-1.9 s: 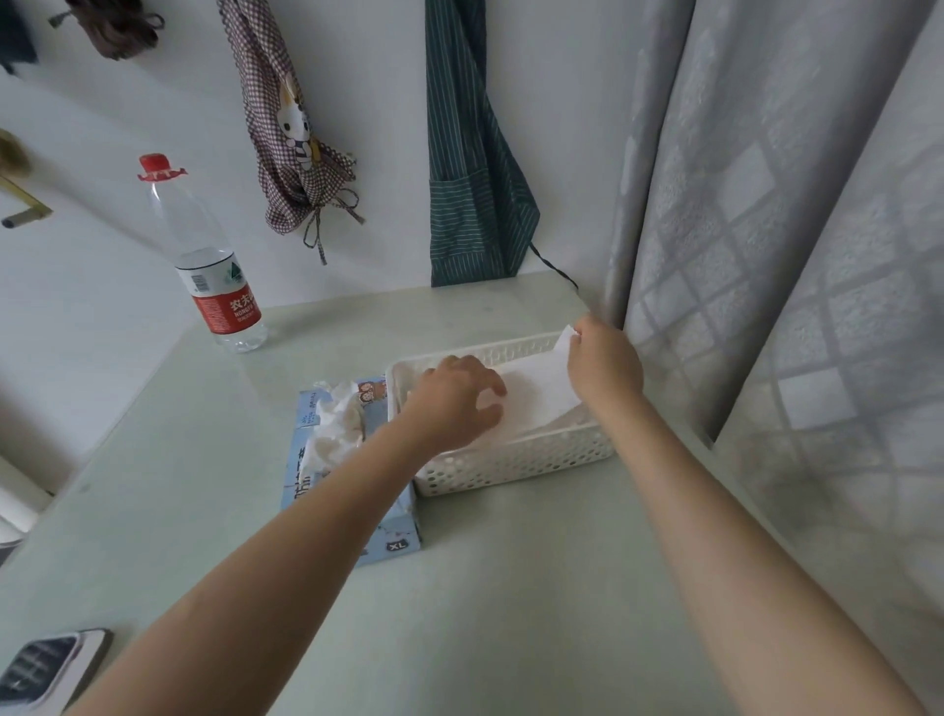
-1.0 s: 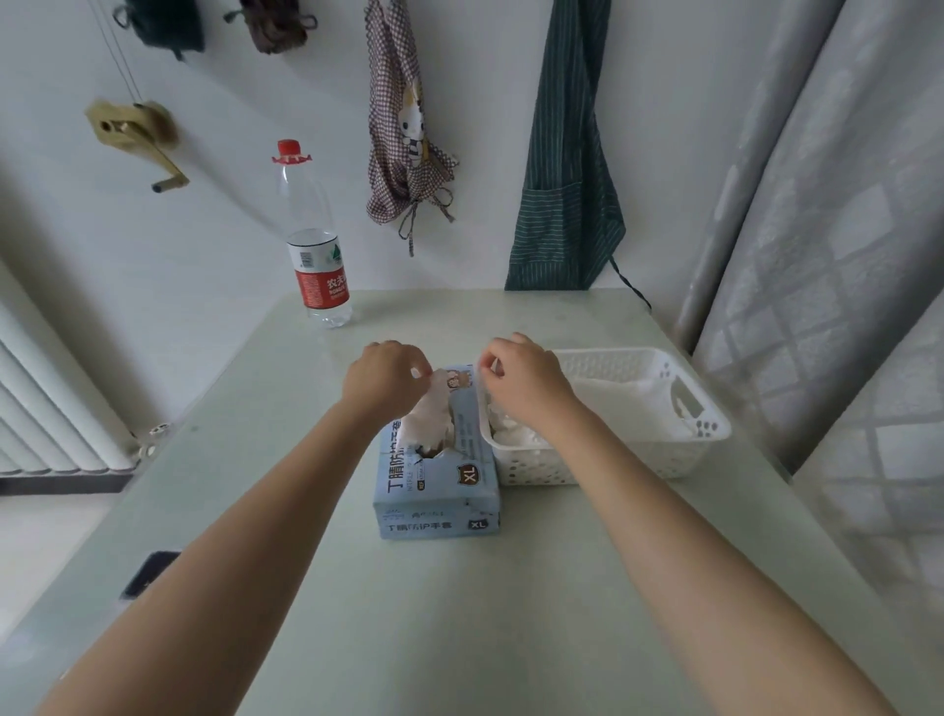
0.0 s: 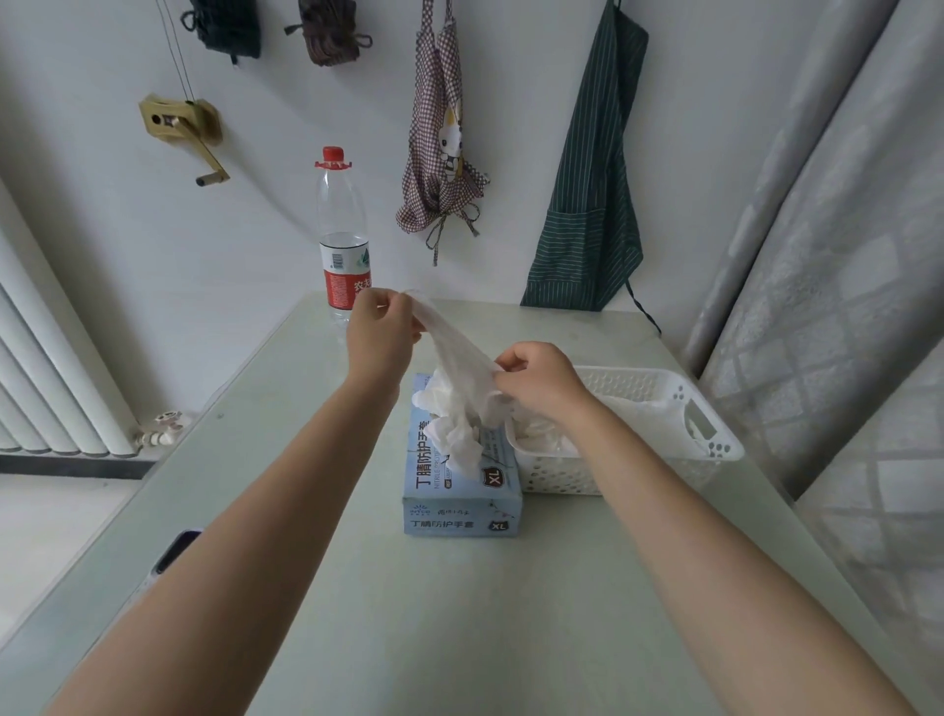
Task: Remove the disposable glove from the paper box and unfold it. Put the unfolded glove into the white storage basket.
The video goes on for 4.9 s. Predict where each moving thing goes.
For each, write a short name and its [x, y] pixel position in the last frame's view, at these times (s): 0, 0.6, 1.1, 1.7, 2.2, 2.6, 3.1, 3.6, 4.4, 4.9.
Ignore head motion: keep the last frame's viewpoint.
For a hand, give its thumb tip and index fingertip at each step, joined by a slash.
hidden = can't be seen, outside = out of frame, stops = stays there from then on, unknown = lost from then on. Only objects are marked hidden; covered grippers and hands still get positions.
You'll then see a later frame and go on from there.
white disposable glove: [465, 366] [518, 345] [574, 365] [645, 382] [592, 351] [633, 422] [639, 424] [664, 426] [628, 428] [628, 428]
white disposable glove: [450, 431] [450, 431] [450, 431] [450, 431] [450, 431] [450, 431] [450, 431] [450, 431] [462, 430] [452, 407]
left hand: [400, 306]/[406, 307] [445, 333]/[453, 309] [558, 318]/[559, 330] [595, 360]/[586, 382] [530, 293]/[522, 295] [605, 399]/[608, 382] [598, 374]/[608, 371] [607, 458]/[590, 411] [458, 405]/[453, 390] [420, 365]/[422, 376]
right hand: [497, 377]/[491, 371] [564, 295]/[564, 307] [586, 310]/[587, 306] [652, 296]/[673, 320] [629, 320]/[617, 324] [671, 375]/[669, 383] [688, 387]/[690, 380] [698, 404]/[690, 386] [481, 396]/[485, 395] [492, 368]/[490, 358]

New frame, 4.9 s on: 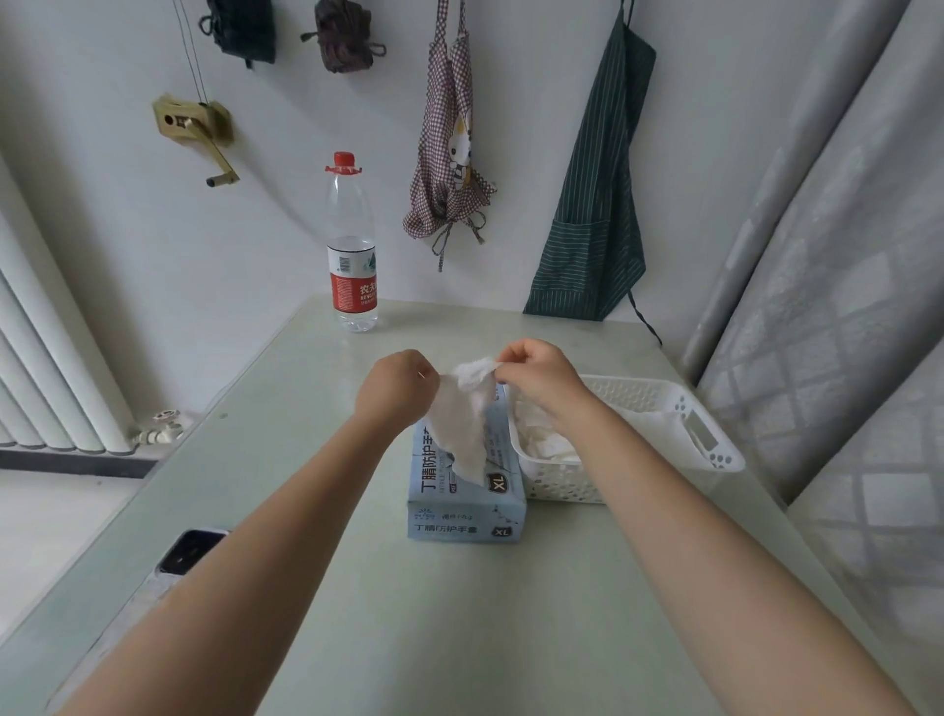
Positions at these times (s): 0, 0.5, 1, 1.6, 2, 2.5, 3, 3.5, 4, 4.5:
white disposable glove: [460, 412] [460, 404] [494, 381] [511, 393] [528, 377] [597, 385] [601, 417] [637, 429] [619, 432] [619, 432]
left hand: [427, 370]/[428, 380] [434, 350]/[440, 357] [440, 348]/[458, 329] [501, 339]/[499, 351] [502, 310]/[493, 330] [540, 374]/[536, 386] [556, 354]/[558, 348] [618, 460]/[593, 405] [483, 377]/[490, 376] [432, 422]/[432, 401]
right hand: [498, 374]/[497, 364] [524, 350]/[531, 341] [521, 366]/[514, 344] [514, 370]/[537, 335] [527, 351]/[542, 319] [622, 297]/[623, 318] [653, 379]/[660, 397] [692, 413]/[684, 396] [539, 379]/[532, 384] [475, 434]/[481, 433]

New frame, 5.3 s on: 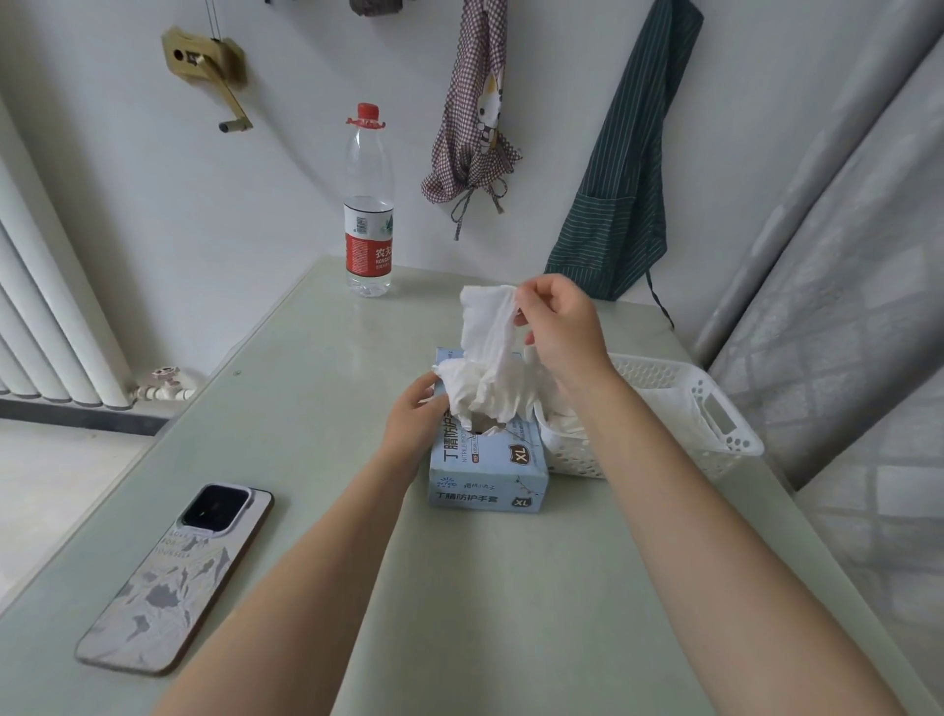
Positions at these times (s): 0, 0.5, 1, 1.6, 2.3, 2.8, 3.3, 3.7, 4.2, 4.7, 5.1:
white disposable glove: [488, 347] [500, 353] [568, 323] [649, 400] [660, 385] [623, 326] [656, 392] [661, 408] [645, 408] [642, 418] [642, 418]
white disposable glove: hidden hidden [495, 386] [495, 386] [495, 386] [495, 386] [495, 386] [495, 386] [495, 386] [513, 387] [510, 371]
left hand: [461, 392]/[462, 371] [472, 375]/[473, 364] [522, 323]/[528, 281] [629, 321]/[610, 340] [598, 373]/[575, 382] [560, 277]/[555, 284] [628, 357]/[623, 351] [611, 368]/[591, 376] [622, 444]/[598, 393] [504, 335]/[511, 339] [493, 343]/[501, 345]
right hand: [526, 290]/[520, 295] [527, 330]/[529, 310] [596, 283]/[584, 255] [619, 299]/[614, 317] [644, 292]/[653, 306] [671, 297]/[661, 316] [684, 353]/[679, 358] [710, 383]/[705, 371] [625, 421]/[655, 392] [529, 354]/[539, 365] [535, 320]/[532, 325]

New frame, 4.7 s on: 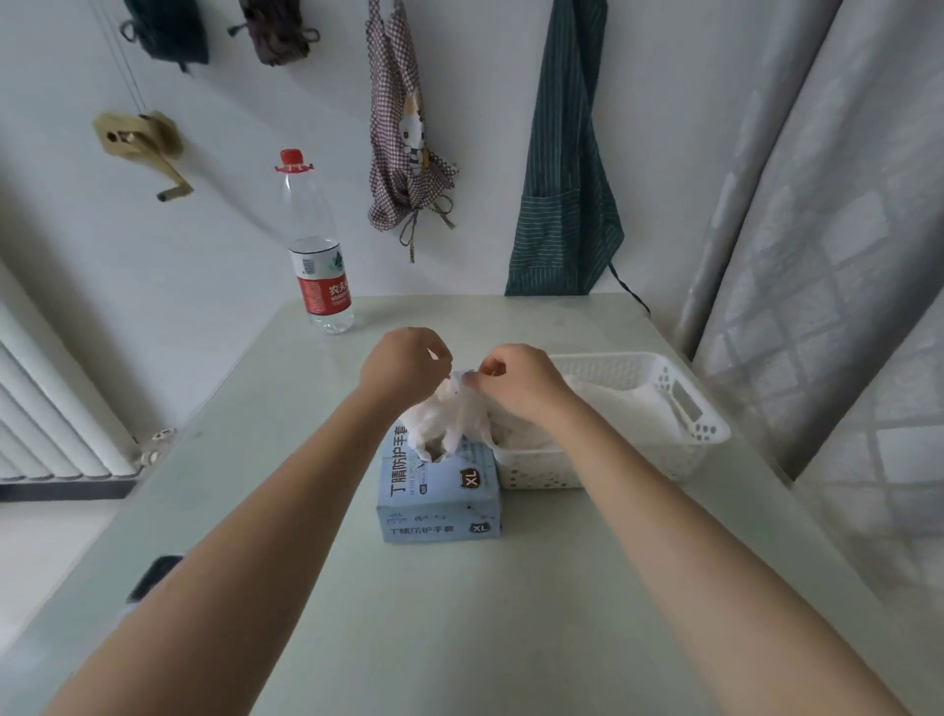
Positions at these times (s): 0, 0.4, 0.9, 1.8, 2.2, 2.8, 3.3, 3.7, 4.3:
white disposable glove: [450, 410] [437, 397] [481, 370] [497, 397] [464, 399] [510, 431] [531, 392] [562, 385] [603, 409]
left hand: [439, 357]/[449, 360] [427, 368]/[437, 368] [460, 318]/[471, 335] [496, 392]/[502, 359] [475, 305]/[464, 317] [495, 352]/[486, 364] [493, 358]/[494, 370] [508, 330]/[512, 309] [521, 377]/[526, 387]
right hand: [463, 374]/[479, 382] [463, 339]/[461, 344] [504, 292]/[496, 296] [514, 321]/[520, 314] [521, 345]/[529, 337] [535, 303]/[550, 306] [551, 299]/[575, 302] [624, 348]/[620, 363] [676, 378]/[668, 364]

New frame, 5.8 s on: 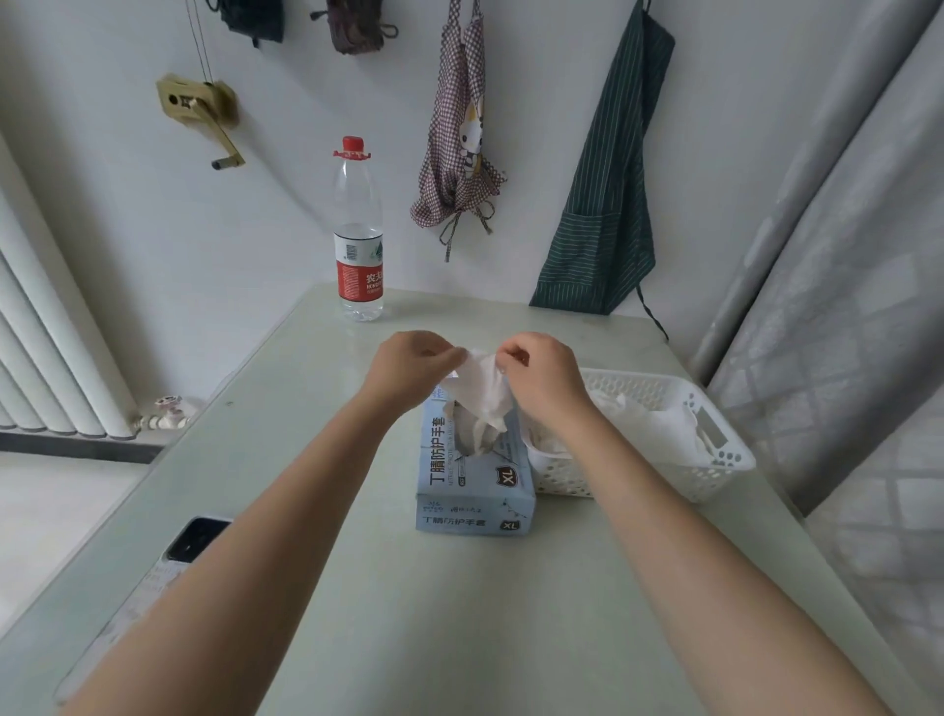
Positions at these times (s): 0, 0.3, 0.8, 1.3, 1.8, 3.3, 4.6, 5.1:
white disposable glove: [478, 391] [504, 352] [516, 383] [595, 408] [610, 415] [592, 428] stops
white disposable glove: hidden [440, 428] [440, 428] [440, 428] [440, 428] [440, 428] [488, 389] [503, 417]
left hand: [461, 349]/[460, 360] [479, 346]/[488, 320] [520, 322]/[516, 325] [558, 374]/[549, 372] [592, 392]/[593, 388] [543, 365]/[547, 370] [491, 332]/[476, 358] [529, 328]/[511, 368]
right hand: [504, 353]/[497, 361] [525, 315]/[509, 317] [508, 374]/[535, 306] [647, 305]/[653, 325] [633, 295]/[655, 312] [611, 369]/[606, 377] [503, 303]/[511, 337] [537, 364]/[538, 338]

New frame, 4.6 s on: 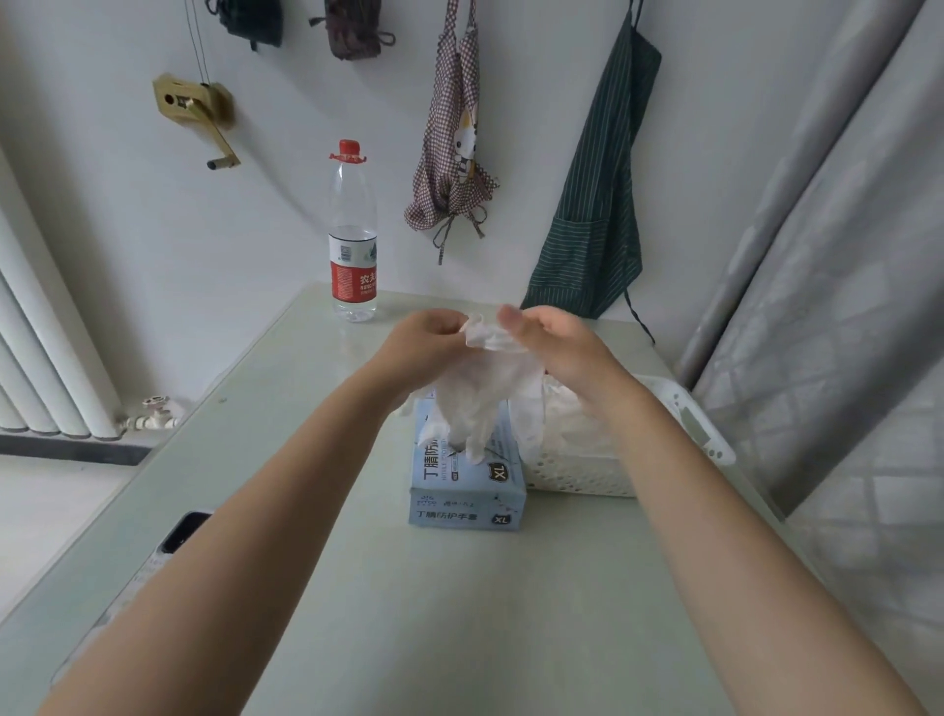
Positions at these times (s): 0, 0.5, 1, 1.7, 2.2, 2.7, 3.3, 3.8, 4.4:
white disposable glove: [481, 387] [497, 414] [579, 399] [608, 419] [620, 426] stops
white disposable glove: hidden hidden hidden hidden hidden [467, 423] [459, 424] [473, 415] [491, 405]
left hand: [485, 331]/[471, 356] [522, 327]/[503, 366] [533, 386]/[535, 408] [608, 378]/[602, 366] [617, 425]/[600, 382] [436, 393]/[437, 383] [434, 415]/[431, 394] [435, 412]/[430, 393] [479, 390]/[472, 398]
right hand: [497, 302]/[504, 336] [529, 361]/[529, 337] [625, 320]/[649, 342] [669, 390]/[661, 402] [673, 394]/[672, 382] [498, 389]/[495, 394] [468, 437]/[462, 443] [504, 381]/[504, 384] [521, 393]/[520, 368]

